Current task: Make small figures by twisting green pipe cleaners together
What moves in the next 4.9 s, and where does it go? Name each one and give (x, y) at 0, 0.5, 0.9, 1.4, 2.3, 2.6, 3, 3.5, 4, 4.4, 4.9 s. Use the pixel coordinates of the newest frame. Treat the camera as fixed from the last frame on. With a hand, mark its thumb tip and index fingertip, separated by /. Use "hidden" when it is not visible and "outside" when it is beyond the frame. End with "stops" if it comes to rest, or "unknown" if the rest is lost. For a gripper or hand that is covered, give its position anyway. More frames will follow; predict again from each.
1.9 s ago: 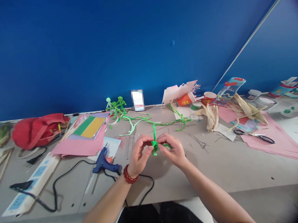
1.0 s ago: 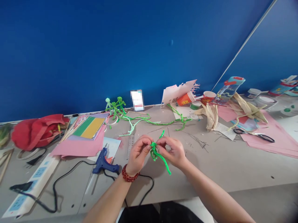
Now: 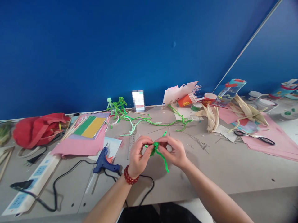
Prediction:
left hand: (151, 146)/(153, 145) (153, 148)/(155, 146) (152, 146)/(153, 148) (151, 146)/(152, 149) (151, 147)/(154, 147) (152, 147)/(153, 147) (149, 142)/(147, 141) (151, 143)/(151, 139) (151, 144)/(153, 141) (153, 145)/(152, 141) (155, 150)/(157, 142)
right hand: (159, 146)/(156, 145) (159, 145)/(160, 150) (158, 146)/(157, 148) (157, 146)/(156, 149) (158, 147)/(158, 150) (159, 146)/(159, 150) (162, 144)/(164, 148) (158, 145)/(157, 145) (161, 144)/(159, 144) (157, 147)/(158, 149) (158, 145)/(160, 149)

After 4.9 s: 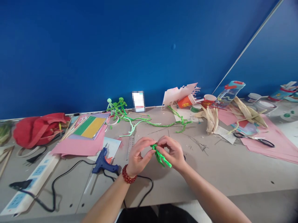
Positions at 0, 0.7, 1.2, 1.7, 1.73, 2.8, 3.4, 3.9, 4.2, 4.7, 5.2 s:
green pipe cleaner figure: (157, 152) (156, 149) (154, 148) (154, 148) (154, 148) (152, 145) (152, 143) (151, 144) (151, 144) (150, 142) (151, 142)
left hand: (154, 151)/(156, 143) (153, 147)/(158, 139) (151, 149)/(153, 137) (154, 148)/(155, 143) (154, 148)/(154, 142) (151, 143)/(148, 140) (149, 141)/(148, 141) (145, 139)/(144, 139) (146, 139)/(146, 138) (150, 142)/(151, 142) (150, 142)/(151, 144)
right hand: (157, 146)/(159, 150) (157, 144)/(159, 147) (156, 146)/(157, 147) (157, 144)/(157, 146) (157, 144)/(157, 146) (155, 146)/(156, 143) (154, 144)/(155, 144) (156, 144)/(155, 143) (155, 147)/(155, 143) (156, 144)/(154, 139) (157, 143)/(153, 137)

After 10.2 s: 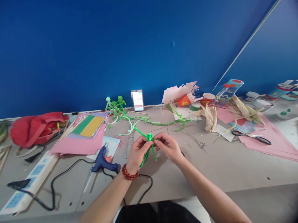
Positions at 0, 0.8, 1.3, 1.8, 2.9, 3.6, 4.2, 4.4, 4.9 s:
left hand: (152, 141)/(150, 143) (148, 139)/(146, 142) (146, 137)/(144, 139) (149, 140)/(148, 142) (149, 139)/(146, 141) (149, 139)/(149, 141) (152, 140)/(149, 144) (152, 141)/(149, 144) (153, 142)/(151, 141)
right hand: (154, 141)/(153, 141) (154, 140)/(155, 143) (155, 139)/(154, 143) (155, 141)/(155, 143) (159, 139)/(158, 132) (156, 141)/(154, 142) (159, 141)/(155, 142) (158, 142)/(155, 142) (161, 136)/(159, 134)

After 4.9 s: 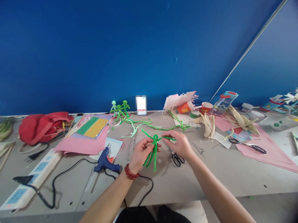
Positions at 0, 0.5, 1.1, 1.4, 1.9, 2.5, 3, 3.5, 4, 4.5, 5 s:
left hand: (157, 144)/(154, 143) (155, 143)/(152, 144) (158, 145)/(156, 143) (153, 144)/(152, 141) (157, 144)/(155, 143) (155, 144)/(153, 142) (156, 143)/(154, 143) (154, 142)/(153, 142) (155, 142)/(153, 146) (157, 145)/(155, 150) (160, 151)/(158, 154)
right hand: (164, 139)/(162, 137) (155, 147)/(155, 146) (158, 143)/(161, 146) (158, 144)/(162, 147) (157, 145)/(160, 147) (156, 146)/(155, 149) (161, 142)/(160, 140) (162, 143)/(159, 140) (161, 143)/(160, 145) (163, 144)/(159, 145) (158, 144)/(161, 146)

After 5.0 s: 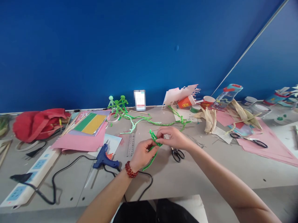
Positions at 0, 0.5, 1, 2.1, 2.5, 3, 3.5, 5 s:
green pipe cleaner figure: (156, 143) (158, 143) (157, 144) (151, 139) (153, 140) (153, 141) (156, 143) (160, 148)
left hand: (159, 147)/(157, 150) (158, 147)/(160, 150) (156, 147)/(156, 151) (152, 139)/(150, 144) (154, 142)/(152, 146) (156, 144)/(153, 149) (157, 146)/(157, 150) (159, 151)/(160, 153)
right hand: (157, 140)/(159, 142) (156, 138)/(160, 139) (157, 137)/(161, 138) (160, 141)/(155, 142) (160, 140)/(156, 142) (156, 142)/(157, 142) (157, 141)/(159, 141) (162, 146)/(155, 141)

